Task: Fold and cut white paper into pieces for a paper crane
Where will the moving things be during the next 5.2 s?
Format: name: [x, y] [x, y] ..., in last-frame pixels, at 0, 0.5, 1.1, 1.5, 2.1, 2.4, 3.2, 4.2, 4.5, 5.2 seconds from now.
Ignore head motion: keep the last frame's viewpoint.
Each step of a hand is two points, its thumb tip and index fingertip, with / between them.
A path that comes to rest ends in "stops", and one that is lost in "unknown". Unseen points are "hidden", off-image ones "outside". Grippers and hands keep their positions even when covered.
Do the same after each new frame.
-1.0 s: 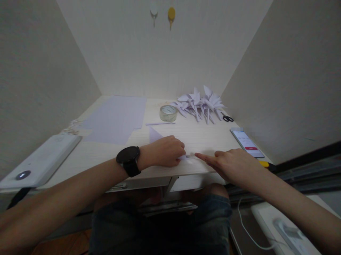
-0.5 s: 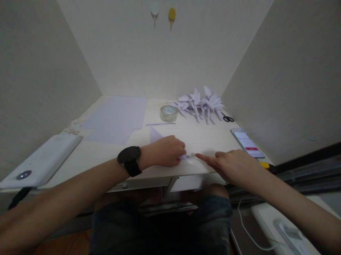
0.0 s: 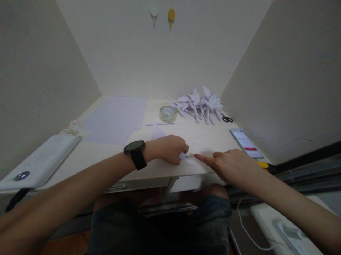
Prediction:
folded white paper piece: [161, 136] [168, 151] [168, 152] [169, 154] [168, 153] [168, 153] [167, 155] [168, 156] [169, 152] [169, 151]
yellow utility knife: [234, 161] [235, 161] [234, 161] [234, 161] [234, 162] [234, 161] [233, 169] [230, 162] [221, 153] [207, 139]
left hand: [178, 159]/[184, 156] [182, 154]/[184, 155] [182, 155]/[184, 155] [183, 158]/[181, 154] [182, 156]/[182, 157] [183, 156]/[183, 157] [183, 156]/[183, 158] [180, 156]/[183, 148] [162, 164]/[168, 138] unknown
right hand: [214, 163]/[196, 154] [214, 163]/[195, 153] [214, 163]/[196, 153] [214, 163]/[195, 154] [214, 164]/[195, 155] [214, 164]/[195, 154] [220, 170]/[198, 155] [222, 166]/[212, 153] [217, 156]/[211, 144] [204, 140]/[205, 136]

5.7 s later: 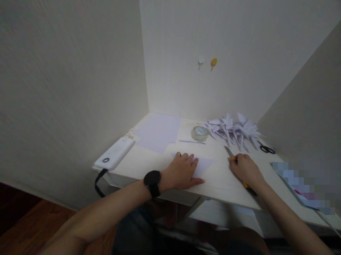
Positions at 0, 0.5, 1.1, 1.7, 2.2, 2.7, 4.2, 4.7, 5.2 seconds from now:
folded white paper piece: [200, 166] [195, 166] [195, 166] [195, 166] [195, 166] [195, 166] [198, 158] [191, 146] [190, 147]
yellow utility knife: [239, 171] [237, 167] [240, 164] stops
small pale pin: hidden hidden [170, 130] [205, 142] [204, 143] [204, 147] hidden [210, 141] [202, 143]
left hand: [205, 180]/[197, 160] [137, 129]/[136, 133] [168, 130]/[167, 130] [206, 139]/[204, 146] [205, 142]/[202, 146] [202, 146]/[202, 151] [189, 161]/[188, 164] [190, 144]/[183, 147] [192, 136]/[186, 144]
right hand: [232, 158]/[236, 160] [228, 157]/[235, 156] [220, 148]/[220, 145] [208, 142]/[204, 142] [205, 142]/[205, 142] [204, 144]/[204, 145] unknown

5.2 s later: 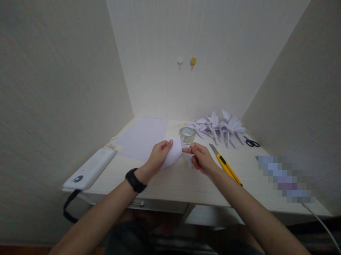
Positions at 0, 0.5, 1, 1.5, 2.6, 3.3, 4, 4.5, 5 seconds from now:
folded white paper piece: [176, 153] [175, 152] [177, 150] [177, 152] [185, 163] [186, 152] [187, 156] [187, 157] [186, 154]
left hand: [175, 141]/[171, 150] [167, 137]/[172, 138] [167, 138]/[169, 137] [174, 150]/[173, 146] [191, 166]/[189, 159] [187, 147]/[185, 153] [188, 151]/[188, 156] [187, 152]/[186, 158] [186, 155]/[185, 162]
right hand: [191, 144]/[192, 153] [191, 147]/[189, 152] [191, 145]/[189, 151] [189, 149]/[188, 155] [192, 144]/[193, 152] [194, 145]/[194, 144] [191, 151]/[191, 155] [191, 152]/[191, 156] [185, 156]/[186, 150]

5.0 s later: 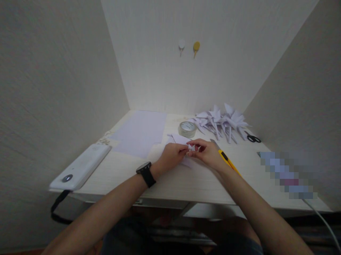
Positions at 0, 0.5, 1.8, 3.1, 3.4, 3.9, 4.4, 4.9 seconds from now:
folded white paper piece: [187, 150] [187, 151] [186, 151] [179, 157] [179, 163] [176, 162] [179, 165] [179, 166]
left hand: [186, 151]/[185, 158] [185, 150]/[186, 157] [189, 151]/[186, 158] [187, 149]/[192, 143] [185, 150]/[192, 145] [179, 146]/[184, 146] [183, 156]/[187, 151] [184, 156]/[186, 150]
right hand: [186, 152]/[187, 145] [187, 154]/[186, 145] [191, 150]/[189, 144] [190, 163]/[188, 160] [194, 167]/[190, 163] [193, 162]/[191, 157] [189, 162]/[189, 157] [188, 164]/[188, 159]

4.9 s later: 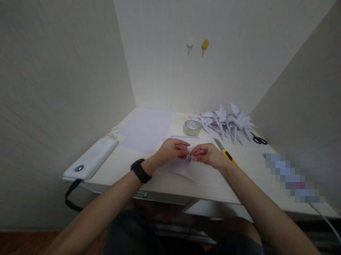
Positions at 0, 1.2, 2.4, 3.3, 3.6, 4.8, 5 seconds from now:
folded white paper piece: [183, 163] [183, 152] [183, 152] [184, 152] [183, 151] [189, 155] [189, 156]
left hand: [188, 154]/[190, 148] [186, 151]/[186, 138] [186, 156]/[182, 141] [185, 153]/[182, 146] [186, 138]/[187, 133] [188, 150]/[191, 145] [189, 151]/[192, 145]
right hand: [192, 161]/[192, 156] [188, 156]/[191, 146] [191, 159]/[187, 141] [189, 162]/[190, 157] [190, 161]/[187, 155] [191, 160]/[193, 156] [191, 159]/[192, 155]

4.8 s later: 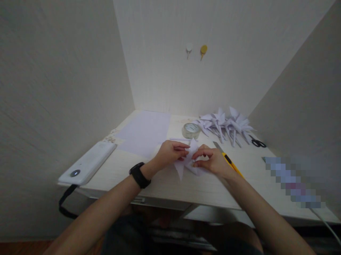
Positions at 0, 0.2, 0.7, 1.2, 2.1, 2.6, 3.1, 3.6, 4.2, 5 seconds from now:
folded white paper piece: [188, 159] [188, 159] [189, 159] [189, 158] [187, 158] [189, 159] [193, 157] [196, 162] [190, 156] [194, 160]
left hand: [187, 154]/[190, 148] [189, 154]/[191, 148] [190, 155]/[192, 149] [190, 154]/[191, 145] [189, 154]/[187, 149] [192, 154]/[190, 147] [189, 161]/[184, 151] [199, 157]/[197, 149] [187, 147]/[183, 143] [187, 146]/[191, 144]
right hand: [190, 164]/[192, 160] [190, 163]/[192, 159] [191, 163]/[192, 159] [190, 160]/[197, 152] [188, 161]/[193, 155] [190, 156]/[196, 153] [193, 164]/[187, 152] [199, 162]/[202, 160] [197, 165]/[199, 162] [196, 167]/[196, 161]

